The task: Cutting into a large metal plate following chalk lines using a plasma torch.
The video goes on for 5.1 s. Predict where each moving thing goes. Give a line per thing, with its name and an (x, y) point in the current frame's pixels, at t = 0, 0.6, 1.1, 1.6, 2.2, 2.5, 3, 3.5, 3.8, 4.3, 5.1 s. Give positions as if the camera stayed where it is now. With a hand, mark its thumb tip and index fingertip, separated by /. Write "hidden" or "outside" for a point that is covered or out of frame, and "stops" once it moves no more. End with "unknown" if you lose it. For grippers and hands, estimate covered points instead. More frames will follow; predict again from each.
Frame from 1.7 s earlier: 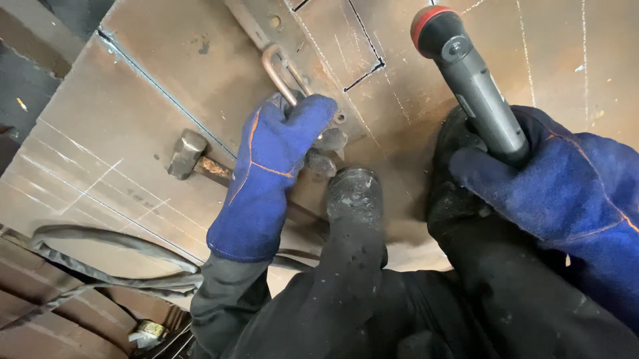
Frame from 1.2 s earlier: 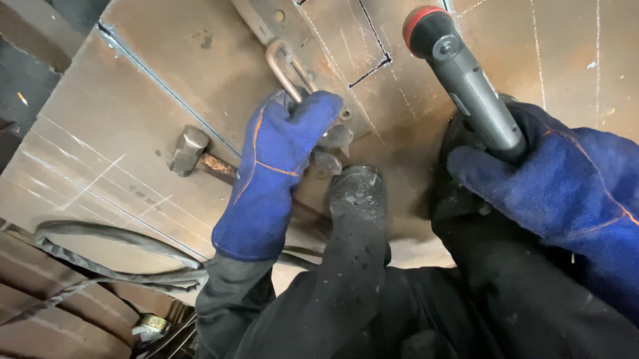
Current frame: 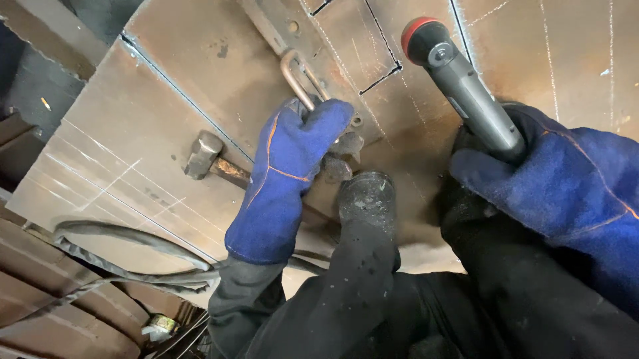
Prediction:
black plasma torch with red tip: (466, 92) (474, 96) (461, 91) (449, 81) (372, 48) (377, 40) (407, 33) (406, 38) (402, 43) (419, 38) (380, 50)
left hand: (340, 107)/(334, 112) (346, 115)/(339, 121) (343, 107)/(338, 112) (336, 105)/(333, 108) (338, 121)/(338, 118) (339, 121)/(339, 120) (337, 117)/(336, 121) (337, 113)/(336, 118) (338, 115)/(339, 119) (341, 115)/(338, 118) (332, 114)/(334, 119)
right hand: (462, 169)/(475, 127) (466, 172)/(470, 147) (458, 171)/(462, 145) (443, 157)/(466, 117) (373, 122)/(395, 109) (386, 118)/(403, 112) (399, 115)/(409, 93) (402, 118)/(418, 90) (397, 121)/(420, 97) (409, 114)/(425, 95) (382, 124)/(403, 88)

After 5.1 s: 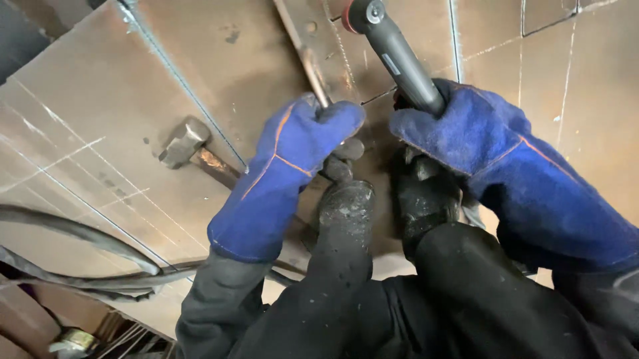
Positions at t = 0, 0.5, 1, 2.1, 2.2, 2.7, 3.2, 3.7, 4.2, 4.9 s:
black plasma torch with red tip: (399, 57) (381, 61) (386, 56) (384, 64) (385, 66) (386, 65) (386, 65) (386, 69) (387, 72) (390, 77)
left hand: (352, 106)/(346, 114) (361, 111)/(356, 116) (363, 112)/(352, 121) (369, 110)/(354, 122) (368, 112)/(352, 122) (370, 109)/(343, 125) (369, 105)/(355, 114) stops
right hand: (394, 123)/(411, 97) (377, 124)/(398, 113) (380, 122)/(395, 113) (385, 124)/(405, 106) (382, 124)/(404, 108) (380, 126)/(403, 113) (379, 126)/(406, 113) (386, 127)/(409, 113) (386, 131)/(406, 116) (388, 135)/(414, 122)

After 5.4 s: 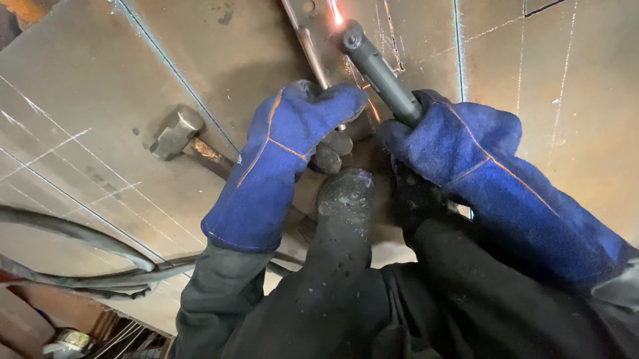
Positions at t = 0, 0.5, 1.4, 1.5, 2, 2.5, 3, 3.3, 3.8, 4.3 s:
black plasma torch with red tip: (378, 73) (379, 75) (381, 80) (380, 80) (381, 83) (384, 84) (384, 85) (387, 86) stops
right hand: (382, 130)/(405, 115) (382, 133)/(407, 112) (385, 135)/(409, 115) (385, 136)/(411, 116) (385, 139)/(409, 120) (390, 139)/(412, 118) (389, 140)/(413, 117) (391, 140)/(412, 118) stops

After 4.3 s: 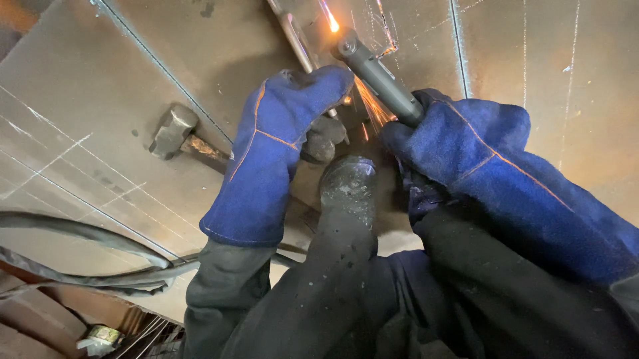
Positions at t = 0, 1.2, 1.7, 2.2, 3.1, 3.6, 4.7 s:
left hand: (343, 73)/(342, 94) (341, 75)/(338, 99) (337, 70)/(338, 91) (340, 69)/(333, 99) (343, 65)/(335, 95) (343, 65)/(330, 97) (331, 65)/(324, 97)
right hand: (387, 133)/(409, 105) (387, 137)/(412, 118) (387, 134)/(412, 120) (390, 133)/(414, 125) (392, 135)/(416, 126) (392, 135)/(417, 127) (391, 142)/(416, 131)

